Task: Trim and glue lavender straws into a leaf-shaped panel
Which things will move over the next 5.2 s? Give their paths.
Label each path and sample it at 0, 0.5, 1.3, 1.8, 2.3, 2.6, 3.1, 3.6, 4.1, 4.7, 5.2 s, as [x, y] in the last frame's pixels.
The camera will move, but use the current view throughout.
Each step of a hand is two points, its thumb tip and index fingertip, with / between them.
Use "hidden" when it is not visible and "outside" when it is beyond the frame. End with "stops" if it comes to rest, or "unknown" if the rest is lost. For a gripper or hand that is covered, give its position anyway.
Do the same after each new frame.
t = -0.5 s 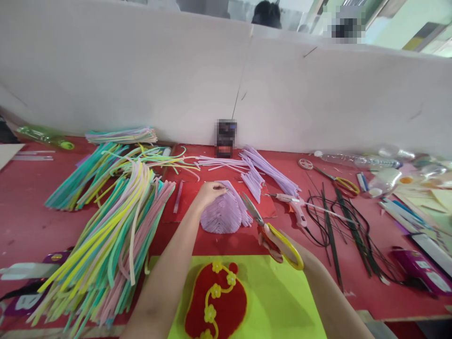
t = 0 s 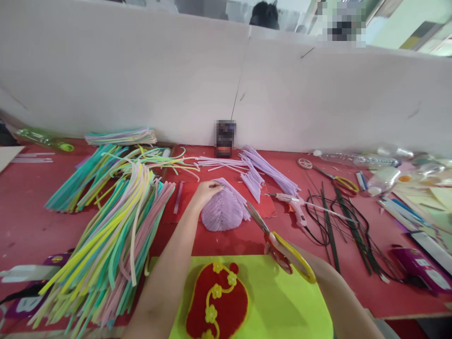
lavender leaf-shaped pipe-cleaner panel: [224, 208] [223, 209] [222, 209] [225, 204] [237, 209] [236, 215] [235, 224] [221, 225] stops
scissors with one red and one yellow handle: [278, 243] [275, 244] [250, 196] stops
left hand: [223, 188]/[224, 187] [224, 190]/[223, 189] [222, 194]/[223, 191] [226, 190]/[228, 185] [237, 191]/[238, 187] [235, 196]/[237, 192] [230, 198]/[231, 194] [216, 207]/[214, 206] [210, 202]/[214, 194] [210, 201]/[215, 198] [204, 205]/[209, 200]
right hand: [269, 236]/[268, 258] [264, 237]/[269, 259] [251, 198]/[256, 196] [243, 183]/[241, 186] [251, 203]/[243, 196] [246, 213]/[242, 202] [240, 222]/[236, 218] [237, 208]/[238, 202] [235, 204]/[233, 202] [288, 200]/[287, 201] [294, 207]/[299, 209]

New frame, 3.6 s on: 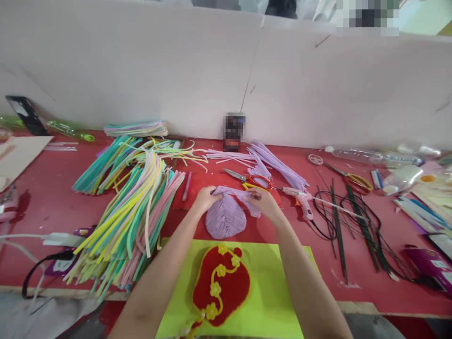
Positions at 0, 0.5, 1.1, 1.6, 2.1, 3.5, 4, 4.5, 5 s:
pink hot glue gun: [302, 199] [302, 199] [300, 195] [301, 196] [297, 189] [256, 190] [255, 194] [265, 191] [269, 193]
left hand: [222, 196]/[221, 196] [217, 192]/[221, 185] [217, 191]/[222, 188] [211, 194]/[216, 190] [205, 192]/[208, 182] [222, 202]/[224, 194] stops
right hand: [243, 198]/[244, 193] [241, 194]/[240, 193] [294, 193]/[294, 194] [301, 202]/[306, 203] [298, 197]/[301, 199] [247, 200]/[256, 203] [246, 204]/[257, 207] [258, 200]/[265, 204] [258, 200]/[267, 204]

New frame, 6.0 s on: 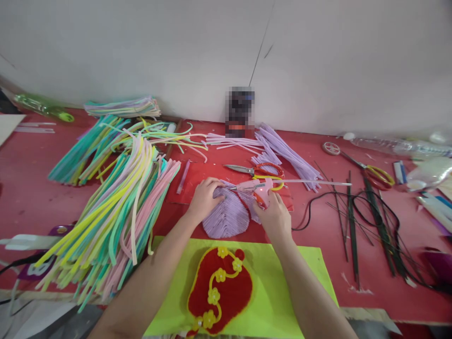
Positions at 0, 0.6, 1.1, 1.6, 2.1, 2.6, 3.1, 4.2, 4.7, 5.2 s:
pink hot glue gun: [258, 188] [257, 188] [257, 188] [260, 189] [261, 190] [263, 190] [264, 190] [285, 188] stops
right hand: [255, 200]/[263, 193] [254, 199]/[260, 192] [255, 200]/[259, 194] [258, 201]/[262, 193] [259, 201]/[263, 192] [261, 202]/[264, 193] [263, 204]/[266, 195] [278, 194]/[294, 194] [247, 199]/[240, 192] [245, 201]/[240, 194]

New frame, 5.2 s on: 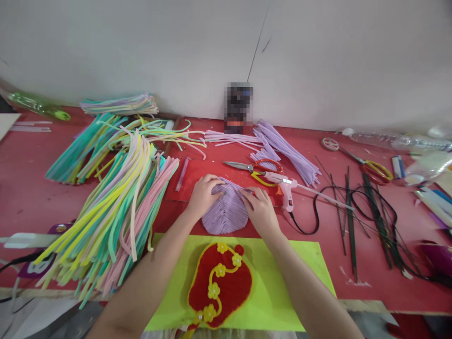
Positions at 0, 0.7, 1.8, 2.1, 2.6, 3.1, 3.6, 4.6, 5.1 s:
left hand: [222, 192]/[225, 184] [222, 192]/[223, 183] [221, 190]/[222, 184] [219, 185]/[224, 181] [222, 182]/[224, 183] [195, 171]/[205, 187] [215, 178]/[216, 174] [215, 179]/[221, 173] [213, 177]/[218, 178]

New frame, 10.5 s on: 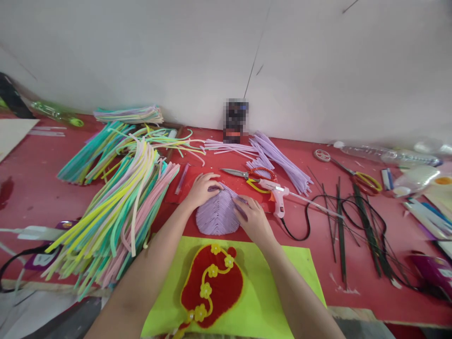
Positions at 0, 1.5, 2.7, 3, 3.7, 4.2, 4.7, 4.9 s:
left hand: [218, 191]/[222, 189] [217, 190]/[222, 189] [212, 185]/[211, 182] [213, 186]/[213, 184] [209, 186]/[209, 186] [211, 178]/[213, 184] [211, 188]/[221, 184] [211, 189]/[222, 184]

